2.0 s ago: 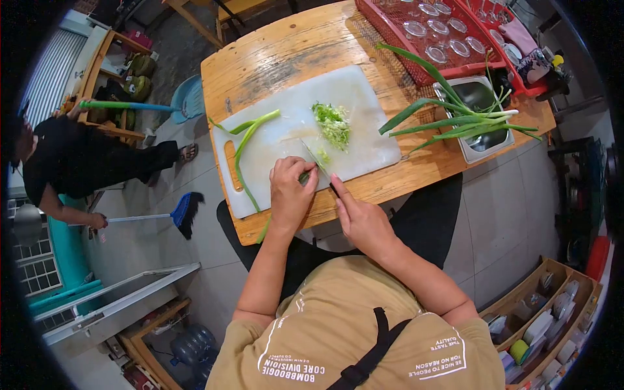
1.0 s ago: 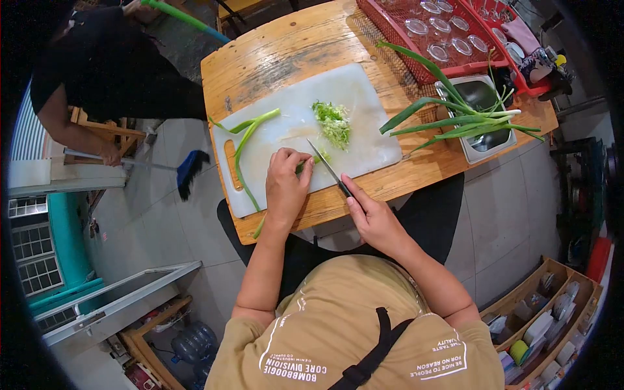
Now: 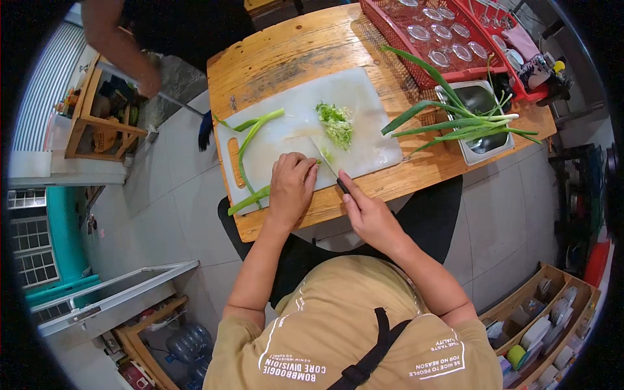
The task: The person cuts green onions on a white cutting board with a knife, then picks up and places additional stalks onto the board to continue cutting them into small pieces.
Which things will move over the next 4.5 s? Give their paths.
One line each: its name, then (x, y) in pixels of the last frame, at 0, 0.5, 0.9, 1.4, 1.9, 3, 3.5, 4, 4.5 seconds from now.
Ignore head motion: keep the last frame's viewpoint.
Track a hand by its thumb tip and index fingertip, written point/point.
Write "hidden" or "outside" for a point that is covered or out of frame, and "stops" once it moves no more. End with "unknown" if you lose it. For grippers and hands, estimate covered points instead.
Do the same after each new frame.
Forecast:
black-handled kitchen knife: (334, 173) (338, 181) (338, 183) (334, 179) (332, 176) (344, 166) (352, 173) (347, 172) (340, 172)
left hand: (314, 166)/(313, 160) (319, 164)/(317, 160) (318, 165)/(314, 161) (318, 165)/(315, 161) (307, 162)/(305, 158) (305, 154)/(302, 138) (326, 168)/(320, 154) (323, 161)/(319, 153) (323, 160)/(320, 153)
right hand: (344, 197)/(340, 167) (351, 207)/(347, 175) (351, 211)/(347, 180) (345, 203)/(342, 173) (345, 204)/(341, 174) (363, 193)/(355, 167) (369, 201)/(362, 173) (365, 203)/(360, 176) (353, 197)/(347, 166)

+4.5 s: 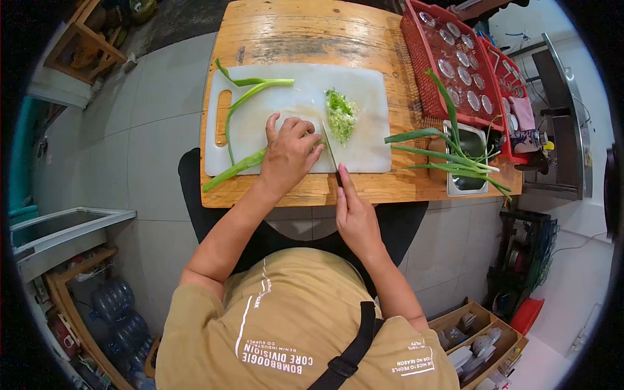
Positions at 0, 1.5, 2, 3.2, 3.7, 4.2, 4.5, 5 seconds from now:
left hand: (320, 145)/(319, 138) (313, 143)/(313, 134) (312, 146)/(311, 136) (304, 145)/(304, 137) (304, 145)/(305, 137) (306, 148)/(306, 138) (308, 155)/(306, 146) (305, 153)/(303, 147)

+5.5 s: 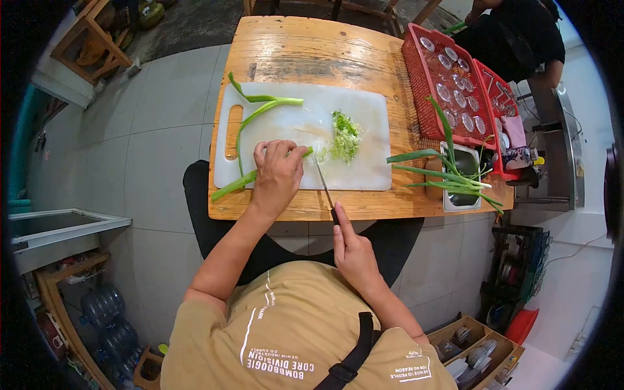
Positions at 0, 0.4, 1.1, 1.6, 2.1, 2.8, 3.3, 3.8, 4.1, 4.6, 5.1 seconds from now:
black-handled kitchen knife: (327, 193) (337, 180) (343, 175) (346, 173) (333, 177) (343, 175) (343, 184) (347, 196) (357, 189) (348, 184) (348, 184)
trimmed green onion stalk: (252, 176) (251, 174) (254, 173) (253, 174) (250, 176) (266, 169) (263, 171) stops
left hand: (300, 161)/(305, 147) (298, 157)/(303, 143) (310, 162)/(311, 151) (309, 164)/(308, 153) (305, 165)/(304, 154) (321, 171)/(342, 159) (318, 167)/(336, 159) (315, 160)/(327, 150) (317, 160)/(321, 151) (318, 162)/(316, 157) (321, 157)/(319, 153)
right hand: (334, 227)/(339, 196) (341, 208)/(346, 180) (347, 202)/(352, 174) (347, 204)/(354, 175) (340, 205)/(343, 177) (345, 203)/(362, 171) (344, 210)/(362, 180) (357, 223)/(364, 216) (361, 216)/(368, 192) (353, 212)/(358, 184) (353, 215)/(360, 186)

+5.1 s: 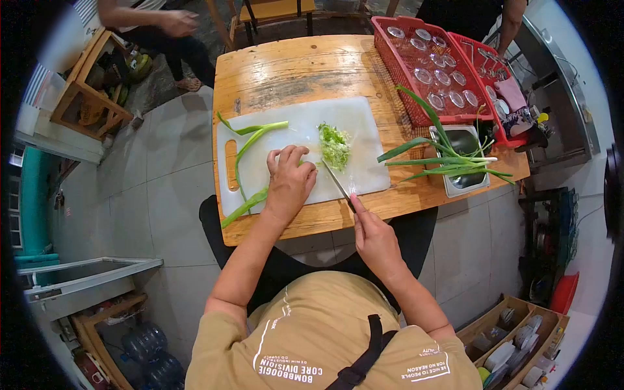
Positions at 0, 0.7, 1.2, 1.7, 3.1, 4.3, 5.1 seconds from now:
black-handled kitchen knife: (342, 191) (342, 185) (316, 161) (348, 179) (352, 186) (365, 192) (355, 187)
trimmed green onion stalk: (259, 197) (252, 202) (258, 198) (265, 193) (265, 193) (258, 197) (240, 210)
left hand: (314, 171)/(311, 168) (303, 164)/(302, 158) unknown
right hand: (354, 220)/(354, 191) (350, 213)/(349, 187) (326, 182)/(325, 161) (360, 197)/(357, 181) (365, 198)/(355, 186) (372, 212)/(376, 191) (368, 213)/(368, 192)

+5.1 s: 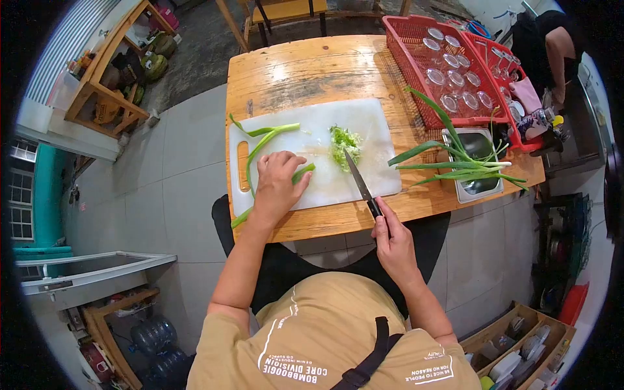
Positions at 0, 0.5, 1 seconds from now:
trimmed green onion stalk: (250, 212) (267, 203) (273, 203)
left hand: (305, 170)/(303, 158) (321, 176)/(320, 170) (324, 175)/(321, 170)
right hand: (377, 217)/(378, 196) (371, 219)/(373, 198) (364, 222)/(367, 199)

